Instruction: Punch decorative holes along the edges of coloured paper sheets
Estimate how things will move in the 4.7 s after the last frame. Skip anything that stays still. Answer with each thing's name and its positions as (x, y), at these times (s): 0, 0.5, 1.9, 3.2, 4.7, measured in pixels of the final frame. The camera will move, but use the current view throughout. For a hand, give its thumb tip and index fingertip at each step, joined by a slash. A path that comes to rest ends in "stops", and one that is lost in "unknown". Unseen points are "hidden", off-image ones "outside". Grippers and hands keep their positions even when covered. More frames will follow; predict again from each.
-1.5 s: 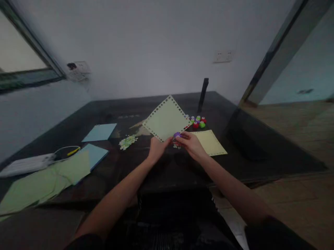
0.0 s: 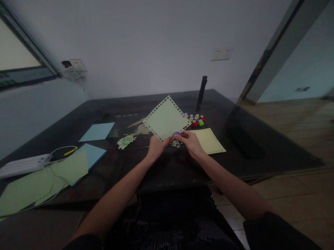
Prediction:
green paper sheet with punched edges: (167, 119) (167, 120) (164, 120) (161, 118) (173, 128)
purple craft punch: (176, 135) (177, 134) (176, 136) (178, 137) (207, 119)
left hand: (171, 138)/(170, 135) (170, 136)/(170, 134) (169, 136)/(168, 130) (165, 133)/(166, 136) (171, 139)/(170, 135)
right hand: (174, 136)/(175, 134) (175, 136)/(175, 133) (175, 138)/(174, 135) (178, 132)/(177, 139) (206, 116)/(208, 116)

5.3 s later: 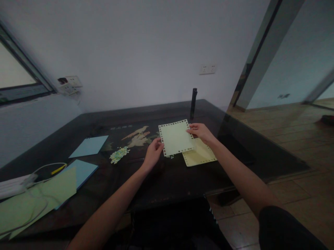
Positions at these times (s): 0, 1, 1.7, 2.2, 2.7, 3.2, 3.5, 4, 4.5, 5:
green paper sheet with punched edges: (176, 138) (197, 151) stops
left hand: (164, 144)/(164, 139) (185, 156)/(187, 152) (185, 156)/(187, 152) (171, 186)/(167, 188) (169, 187)/(163, 192) stops
right hand: (186, 131)/(187, 129) (205, 145)/(205, 143) (206, 145)/(206, 140) (182, 177)/(189, 183) (174, 190)/(181, 190) (174, 193)/(181, 192) (174, 193)/(181, 192) (179, 197)/(185, 197) (256, 151)/(259, 151) (240, 151)/(248, 151)

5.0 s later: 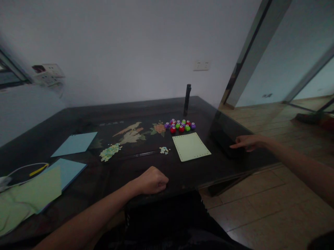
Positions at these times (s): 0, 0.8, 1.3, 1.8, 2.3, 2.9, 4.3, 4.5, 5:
left hand: (161, 183)/(158, 187) (162, 183)/(158, 187) (161, 183)/(159, 187) (162, 183)/(158, 187) (161, 183)/(159, 187) (163, 183)/(159, 188) (195, 154)/(187, 140) (195, 153)/(187, 140) (190, 145)/(184, 133)
right hand: (230, 145)/(237, 145) (228, 138)/(236, 143) (225, 133)/(235, 144) (226, 132)/(235, 143) (227, 132)/(236, 142) (243, 135)/(245, 144) (185, 133)/(189, 133) (188, 133)/(190, 131) (198, 144)/(197, 140)

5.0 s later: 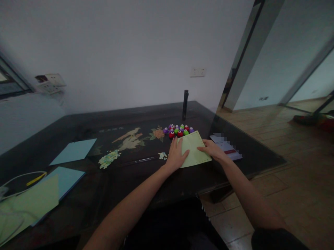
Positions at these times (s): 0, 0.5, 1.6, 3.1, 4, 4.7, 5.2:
green paper sheet with punched edges: (194, 149) (183, 155) (177, 164) (139, 163) stops
bunch of colourful craft punches: (177, 131) (177, 131) (177, 131) (177, 131) (177, 131) (178, 132) (169, 132)
left hand: (188, 151)/(182, 138) (171, 151)/(170, 148) (162, 175)/(162, 171) (127, 171)/(125, 160) (155, 142)/(162, 140) (178, 128)/(177, 125) (169, 130)/(169, 126)
right hand: (197, 149)/(195, 145) (191, 158)/(190, 152) (184, 170)/(184, 160) (154, 168)/(151, 166) (185, 127)/(185, 124) (179, 128)/(179, 126) (170, 129)/(169, 127)

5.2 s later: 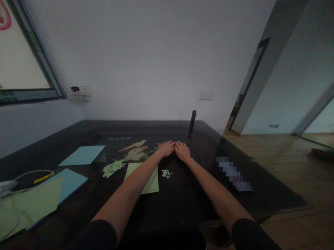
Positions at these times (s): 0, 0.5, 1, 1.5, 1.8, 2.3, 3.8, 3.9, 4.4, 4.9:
bunch of colourful craft punches: (174, 149) (152, 149) (146, 151) stops
left hand: (174, 146)/(175, 143) (151, 148)/(153, 144) (146, 149)/(147, 144) (148, 148)/(149, 141) (149, 145)/(150, 138) (167, 224)/(161, 221) (166, 222)/(158, 221) stops
right hand: (175, 146)/(174, 144) (152, 147)/(152, 145) unknown

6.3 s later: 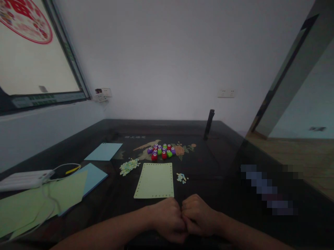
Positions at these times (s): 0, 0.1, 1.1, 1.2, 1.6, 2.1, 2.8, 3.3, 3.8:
left hand: (182, 236)/(176, 230) (182, 236)/(176, 230) (183, 236)/(177, 231) (183, 236)/(176, 230) (183, 236)/(176, 230) (183, 236)/(175, 230) (183, 233)/(176, 227) (162, 172)/(161, 174) (152, 166)/(153, 162)
right hand: (184, 220)/(191, 227) (184, 220)/(191, 227) (184, 220)/(190, 226) (184, 220)/(190, 226) (183, 221)/(190, 226) (183, 220)/(190, 226) (183, 217)/(190, 225) (179, 187)/(182, 193) (174, 161)/(174, 161)

